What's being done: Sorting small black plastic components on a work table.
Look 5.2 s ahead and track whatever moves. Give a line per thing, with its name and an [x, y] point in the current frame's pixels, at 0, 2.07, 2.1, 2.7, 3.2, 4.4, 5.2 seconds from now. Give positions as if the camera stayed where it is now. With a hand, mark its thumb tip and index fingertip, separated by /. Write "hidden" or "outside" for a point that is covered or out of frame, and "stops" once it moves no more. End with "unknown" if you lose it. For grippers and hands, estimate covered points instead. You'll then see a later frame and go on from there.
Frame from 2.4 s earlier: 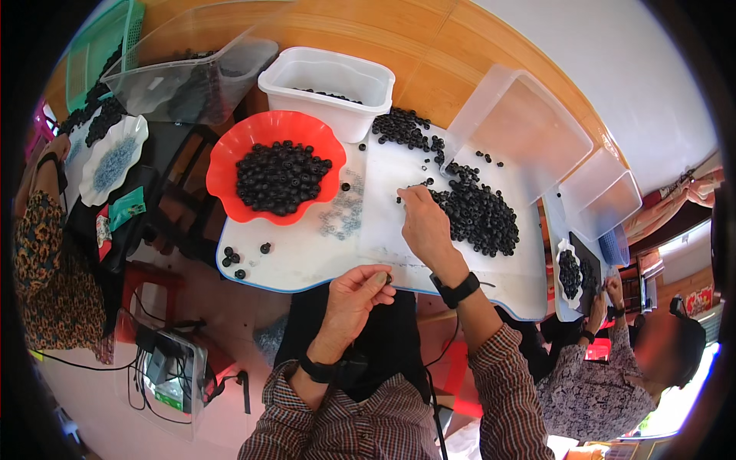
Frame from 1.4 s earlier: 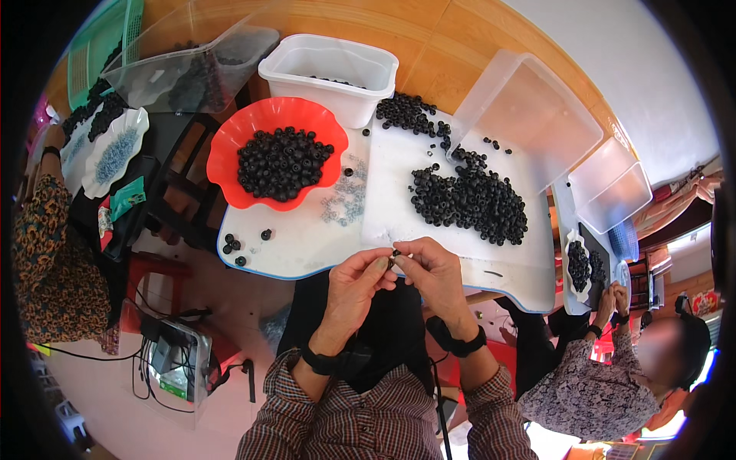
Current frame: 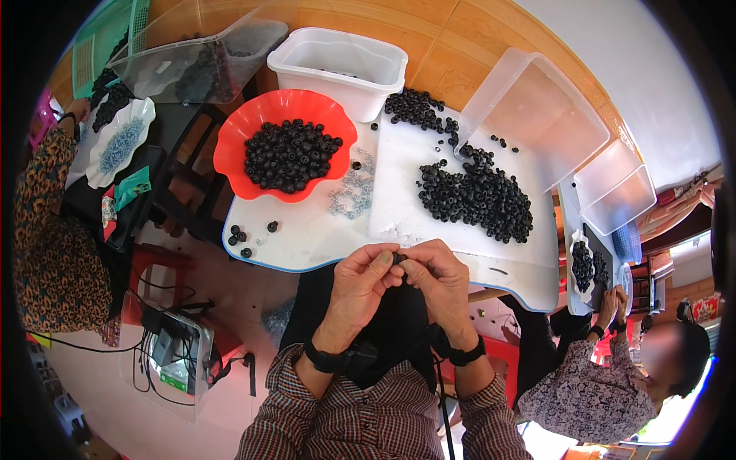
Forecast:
left hand: [383, 255]/[395, 247] [392, 252]/[402, 250] [391, 251]/[401, 250] [389, 248]/[398, 245] [394, 255]/[400, 253] [314, 226]/[323, 219] [322, 220]/[320, 214]
right hand: [407, 263]/[404, 253] [404, 259]/[402, 255] [404, 258]/[403, 254] [408, 261]/[404, 254] [404, 256]/[397, 257] [393, 285]/[392, 278] outside

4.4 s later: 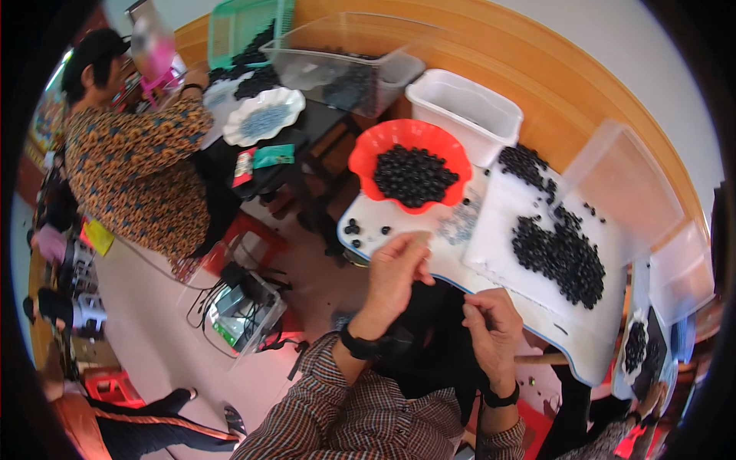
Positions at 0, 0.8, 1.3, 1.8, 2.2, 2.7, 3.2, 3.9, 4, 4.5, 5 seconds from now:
left hand: [421, 238]/[429, 235] [426, 238]/[426, 233] [440, 238]/[439, 229] [428, 245]/[430, 238] [434, 248]/[433, 243] [437, 257]/[439, 252] [448, 268]/[451, 272] [503, 246]/[513, 240] [504, 245]/[513, 240] [503, 244]/[513, 237] [504, 245]/[506, 236]
right hand: [470, 306]/[471, 298] [399, 434]/[382, 443] outside [479, 346]/[478, 343] [481, 341]/[479, 339] [461, 278]/[458, 270] [456, 275]/[455, 265] [511, 286]/[515, 283] stops

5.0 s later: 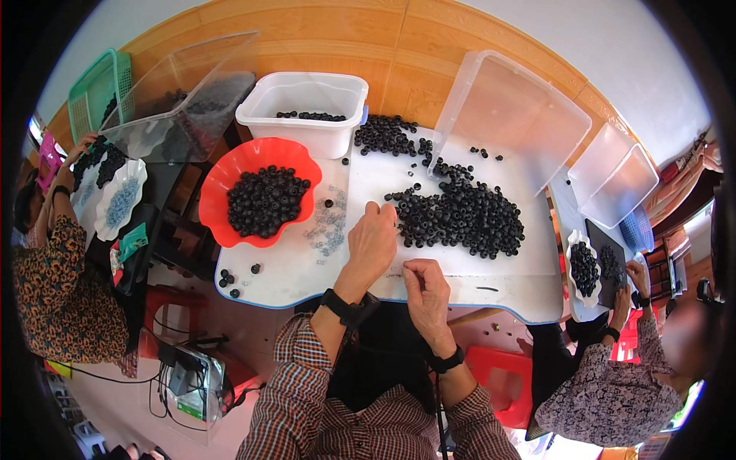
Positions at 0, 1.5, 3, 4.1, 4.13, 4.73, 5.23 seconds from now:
black plastic bead: hidden [381, 302] [318, 287] [355, 291] [355, 292] [350, 289] [348, 290]
left hand: [391, 228]/[389, 218] [374, 296]/[382, 291] [305, 286]/[318, 277] [342, 288]/[356, 281] [342, 288]/[356, 281] [337, 287]/[350, 277] [337, 286]/[348, 277]
right hand: [408, 272]/[411, 268] [391, 306]/[393, 300] [342, 279]/[340, 273] [367, 287]/[365, 277] [367, 287]/[365, 278] [366, 290]/[366, 283] [378, 260]/[378, 256]

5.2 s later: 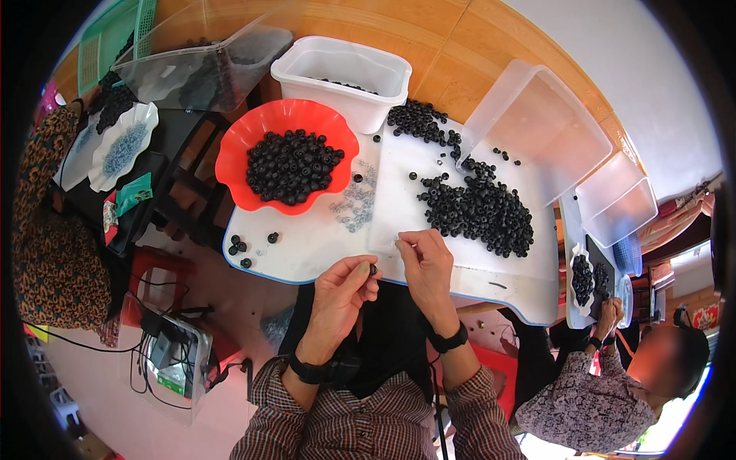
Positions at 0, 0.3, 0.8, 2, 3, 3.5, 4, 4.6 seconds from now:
black plastic bead: [373, 270] hidden hidden hidden [399, 267] [401, 271] stops
small black plastic insert: hidden hidden hidden [423, 225] [412, 267] [406, 269] stops
right hand: [402, 244]/[403, 239] [407, 240]/[406, 234] [434, 222]/[434, 216] [429, 225]/[427, 221] [416, 271]/[417, 263] [410, 275]/[412, 267] stops

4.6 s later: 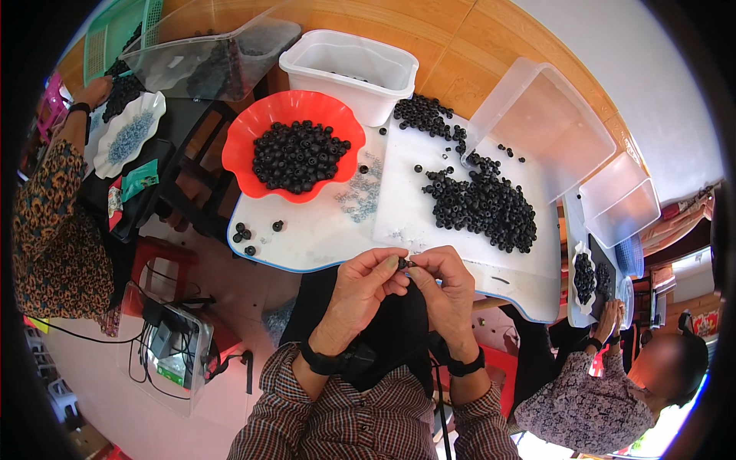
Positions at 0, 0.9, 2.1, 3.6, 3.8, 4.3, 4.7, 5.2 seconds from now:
right hand: [413, 270]/[416, 261] [412, 272]/[412, 264] [398, 280]/[400, 264] [408, 272]/[408, 260] [408, 274]/[408, 263] [407, 278]/[409, 262] [412, 277]/[413, 266] [407, 277]/[411, 269]

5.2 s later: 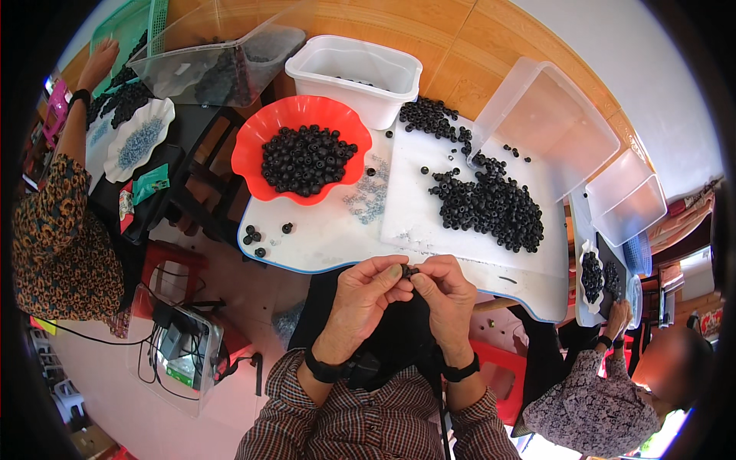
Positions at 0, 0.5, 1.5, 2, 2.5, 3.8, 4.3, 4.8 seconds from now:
left hand: [392, 268]/[403, 258] [394, 268]/[404, 257] [392, 267]/[403, 257] [394, 270]/[402, 255] [396, 274]/[398, 261] [302, 174]/[304, 173] [367, 231]/[369, 225] [408, 249]/[410, 242]
right hand: [415, 277]/[418, 270] [412, 279]/[417, 269] [413, 276]/[418, 267] [409, 278]/[415, 267] [401, 283]/[408, 274] [410, 258]/[410, 251] [404, 239]/[407, 235] [414, 255]/[416, 250]

